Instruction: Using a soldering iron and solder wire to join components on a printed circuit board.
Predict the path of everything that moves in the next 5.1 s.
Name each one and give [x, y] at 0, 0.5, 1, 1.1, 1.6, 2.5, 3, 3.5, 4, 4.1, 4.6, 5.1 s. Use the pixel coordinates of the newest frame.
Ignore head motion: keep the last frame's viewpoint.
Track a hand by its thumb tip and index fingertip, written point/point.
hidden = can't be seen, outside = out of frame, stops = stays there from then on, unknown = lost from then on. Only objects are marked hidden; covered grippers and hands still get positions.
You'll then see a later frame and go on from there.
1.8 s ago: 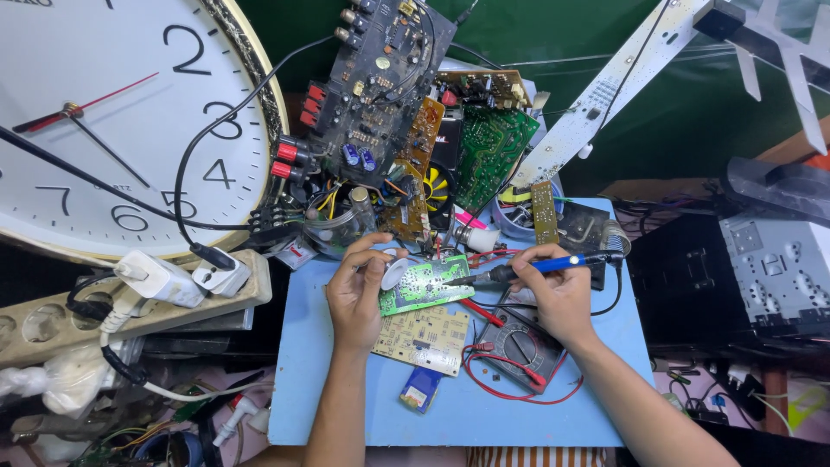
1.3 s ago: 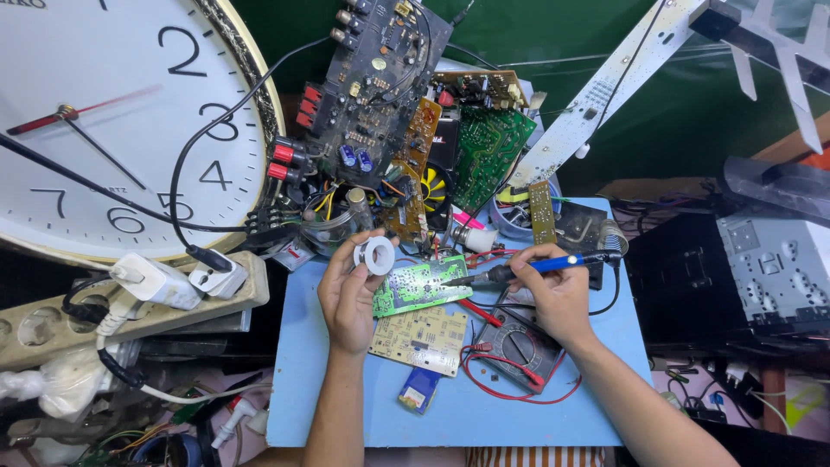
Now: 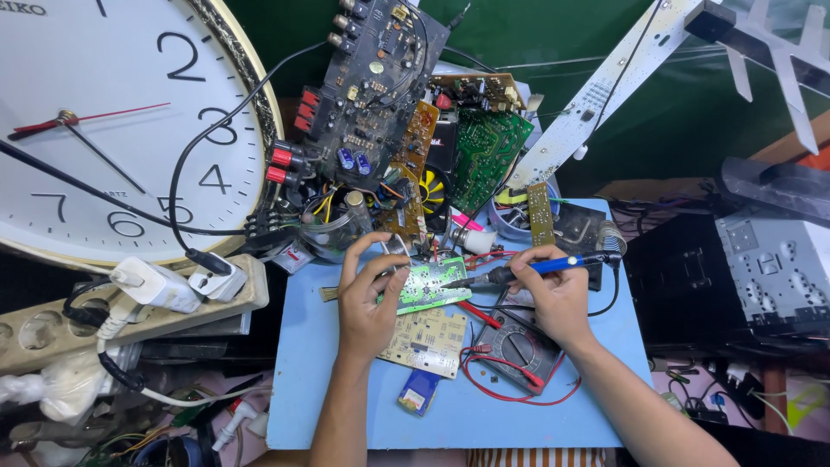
white spool of solder wire: [396, 250] [395, 255] [395, 258] [393, 256] [389, 255] [396, 258] [404, 266] [411, 268] [417, 268] stops
left hand: [402, 269]/[408, 262] [407, 271]/[403, 257] [409, 274]/[384, 233] [406, 274]/[384, 231] [402, 276]/[381, 238] [411, 278]/[393, 251] [418, 277]/[400, 258] [422, 277]/[405, 260] [423, 278]/[410, 260] stops

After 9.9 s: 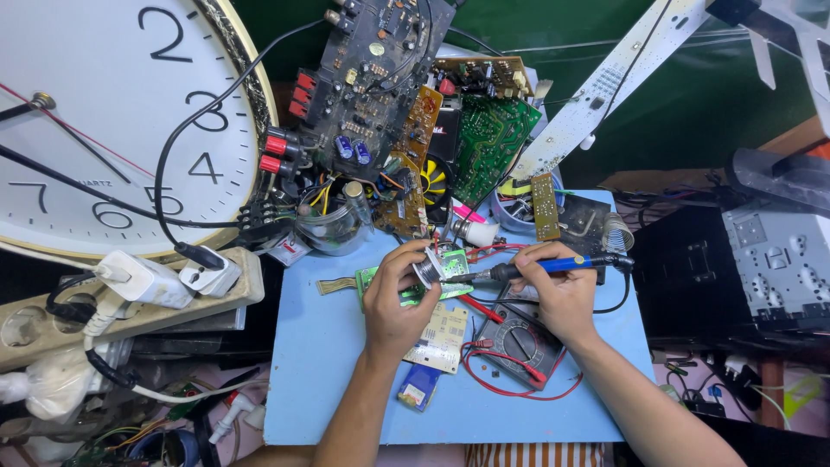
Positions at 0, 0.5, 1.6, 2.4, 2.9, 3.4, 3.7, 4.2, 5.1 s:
blue soldering iron: [537, 267] [538, 267] [538, 266] [538, 266] [537, 267] [537, 282] [535, 284] [536, 295] [535, 297]
right hand: [517, 256]/[518, 264] [518, 257]/[520, 263] [520, 256]/[521, 262] [521, 255]/[521, 262] [518, 258]/[521, 265] [513, 267]/[515, 277] [510, 269]/[514, 281] [507, 275]/[514, 291] [506, 276]/[511, 292]

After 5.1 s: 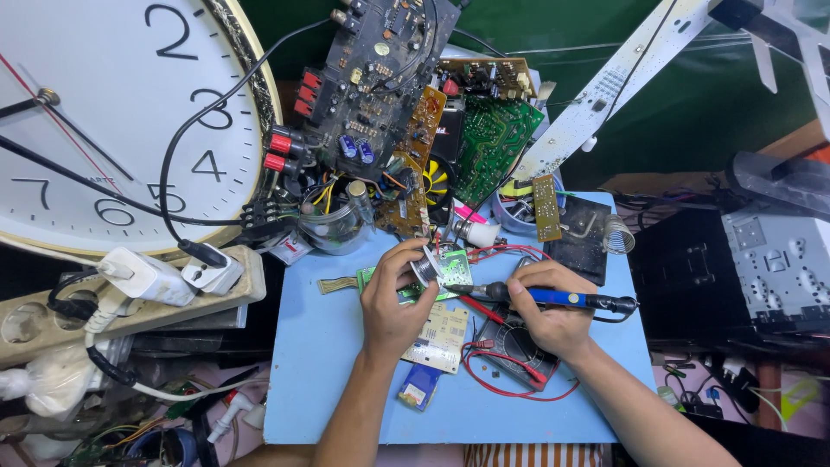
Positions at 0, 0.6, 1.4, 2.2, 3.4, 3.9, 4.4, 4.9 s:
blue soldering iron: [537, 297] [535, 304] [536, 304] [533, 311] [533, 309] [533, 315] [531, 315] [528, 325]
white spool of solder wire: [425, 266] [425, 266] [424, 266] [410, 263] [402, 254] stops
left hand: [429, 276]/[420, 256] [429, 276]/[420, 256] [429, 276]/[419, 256] [420, 272]/[403, 254] [421, 261]/[390, 243] stops
right hand: [508, 275]/[513, 292] [505, 285]/[512, 299] [506, 283]/[512, 297] [501, 291]/[507, 306] [504, 290]/[510, 304] [503, 296]/[509, 307] [501, 297]/[507, 310] [496, 306]/[501, 322]

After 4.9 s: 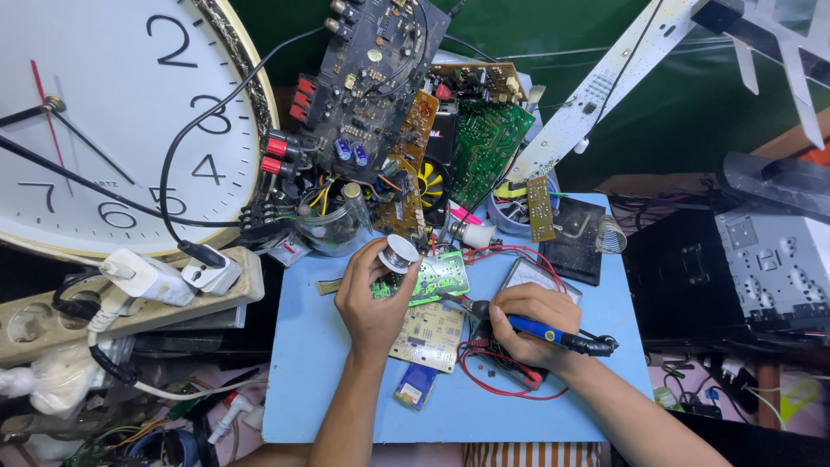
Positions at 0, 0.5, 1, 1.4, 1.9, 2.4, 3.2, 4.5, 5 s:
blue soldering iron: [520, 323] [529, 314] [545, 290] [550, 284] [548, 281] [532, 295] stops
white spool of solder wire: [398, 254] [398, 253] [392, 256] [377, 267] [381, 269] [376, 272] stops
left hand: [415, 261]/[387, 244] [416, 261]/[385, 243] [413, 263]/[382, 241] [390, 264]/[378, 242] [416, 275]/[401, 256] [387, 263]/[388, 260] [379, 260]/[382, 259] stops
right hand: [489, 304]/[494, 320] [498, 295]/[505, 308] [525, 268]/[525, 283] [528, 264]/[531, 276] [528, 262]/[530, 273] [503, 277]/[510, 293] [507, 271]/[511, 287] stops

